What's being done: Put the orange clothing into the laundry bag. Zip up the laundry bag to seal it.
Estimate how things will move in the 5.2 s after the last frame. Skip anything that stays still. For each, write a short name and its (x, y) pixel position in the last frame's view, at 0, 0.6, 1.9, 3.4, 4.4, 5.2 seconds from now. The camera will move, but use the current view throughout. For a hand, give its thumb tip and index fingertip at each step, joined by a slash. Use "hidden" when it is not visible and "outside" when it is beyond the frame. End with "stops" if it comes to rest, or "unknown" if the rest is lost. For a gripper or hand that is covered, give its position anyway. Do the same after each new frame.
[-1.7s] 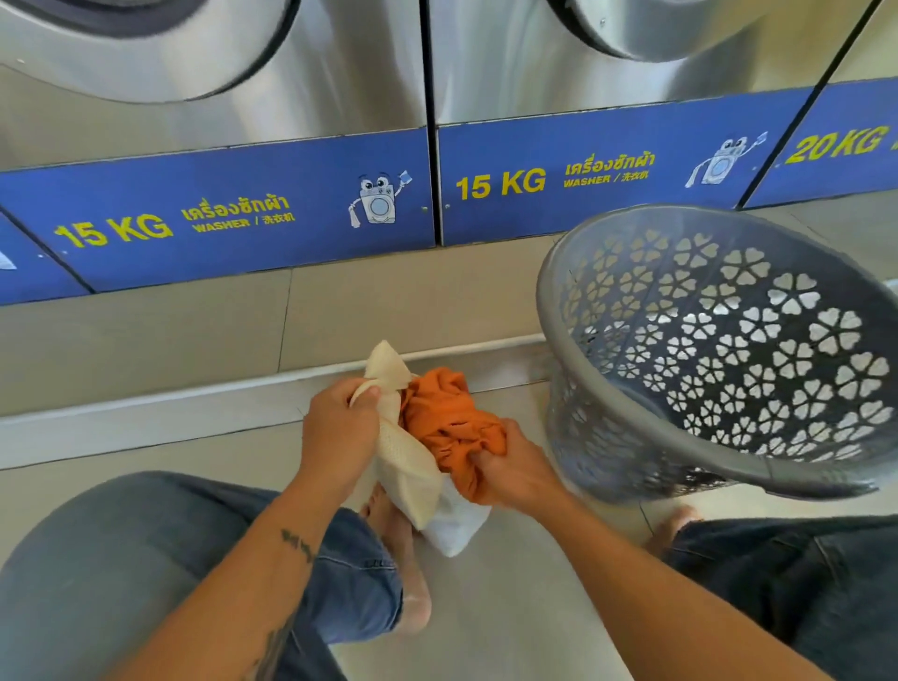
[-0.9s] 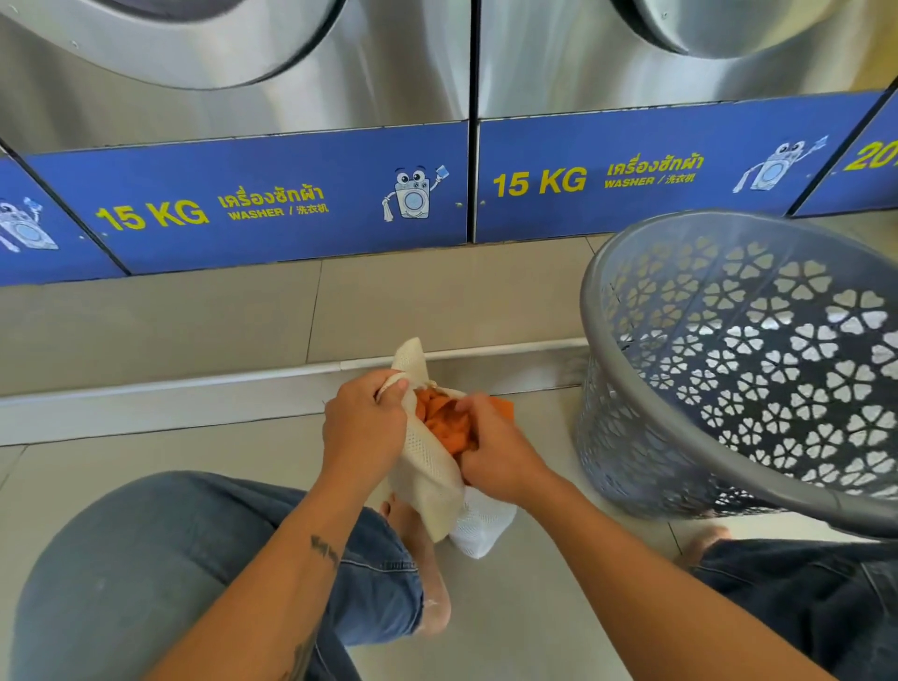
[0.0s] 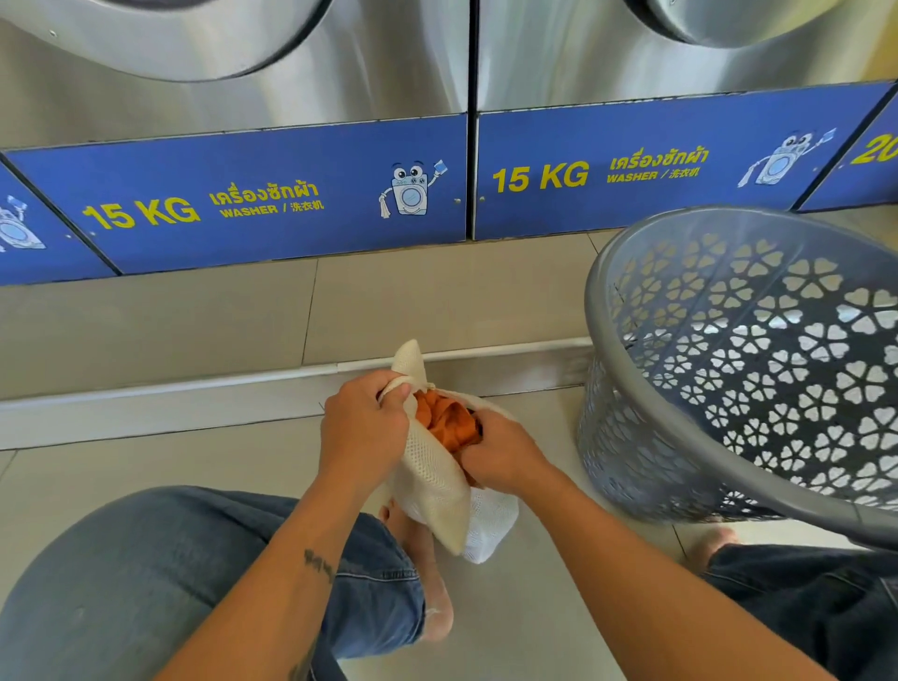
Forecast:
orange clothing: (449, 423) (442, 419) (453, 452) (507, 472) hidden hidden
white mesh laundry bag: (441, 482) (444, 483) (437, 494) (455, 496) (439, 467) (489, 542)
left hand: (401, 379)/(402, 366) (413, 383)/(417, 375) (418, 371)/(422, 337) (435, 390)/(443, 373) (426, 407)/(442, 391) (473, 444)/(490, 450)
right hand: (463, 456)/(452, 438) (443, 431)/(431, 432) (439, 394)/(433, 394) (496, 414)/(492, 421) (487, 438)/(476, 438) (495, 499)/(484, 503)

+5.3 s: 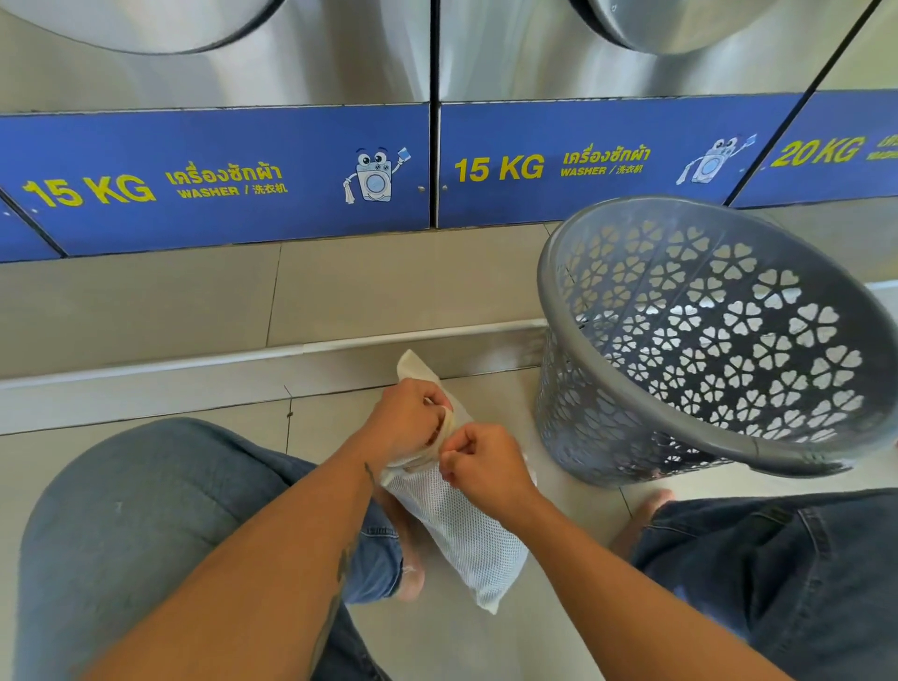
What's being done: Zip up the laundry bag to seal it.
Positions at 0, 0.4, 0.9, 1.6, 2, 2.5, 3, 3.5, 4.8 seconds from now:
white mesh laundry bag: (449, 500) (433, 492) (436, 459) (444, 431) (458, 448) (472, 474) (467, 476) (465, 480) (466, 484)
left hand: (436, 411)/(452, 416) (426, 407)/(443, 408) (420, 394)/(436, 395) (459, 459)/(460, 422) (461, 437)/(467, 437) (470, 421)/(485, 425) (471, 420)/(488, 425) (473, 452)/(480, 434) (481, 445)/(476, 412)
right hand: (452, 465)/(442, 468) (438, 473)/(428, 473) (463, 442)/(456, 443) (489, 416)/(481, 414) (481, 428)/(478, 424) (491, 432)/(500, 417) (492, 424)/(496, 413) (484, 426)/(488, 420) (486, 440)/(486, 426)

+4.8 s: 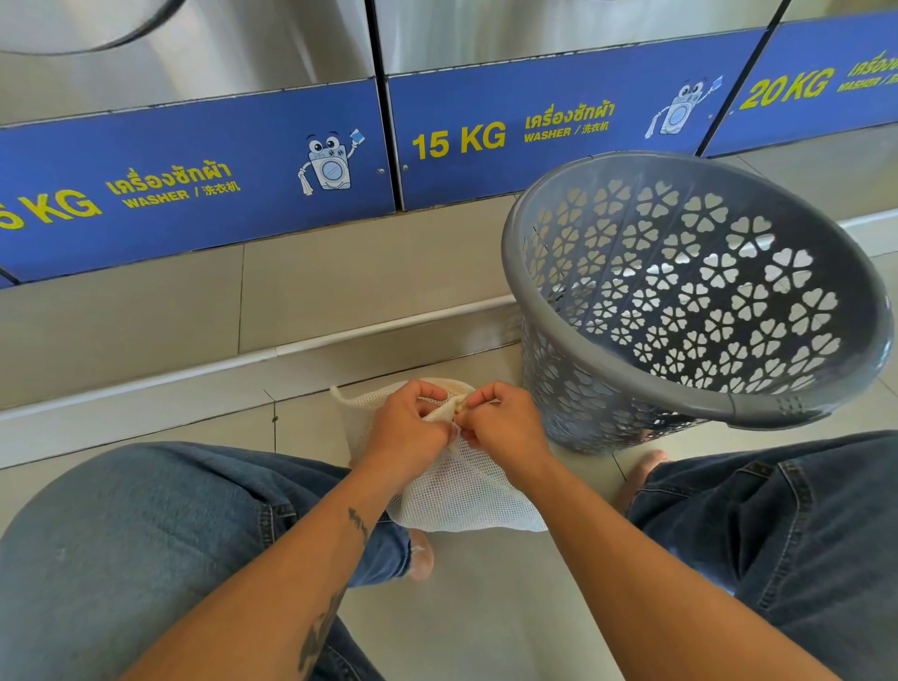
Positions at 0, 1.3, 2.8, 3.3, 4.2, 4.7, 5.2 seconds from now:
white mesh laundry bag: (449, 472) (446, 475) (444, 435) (441, 433) (445, 474) (455, 473) (353, 226)
left hand: (460, 431)/(452, 398) (440, 415)/(450, 411) (434, 370)/(447, 379) (427, 364)/(430, 372) (407, 414)/(392, 406) (429, 455)/(436, 391) (305, 226)/(327, 142)
right hand: (466, 425)/(465, 411) (456, 451)/(449, 434) (458, 437)/(459, 453) (466, 454)/(478, 471) (487, 443)/(499, 442) (470, 456)/(487, 398) (365, 238)/(412, 157)

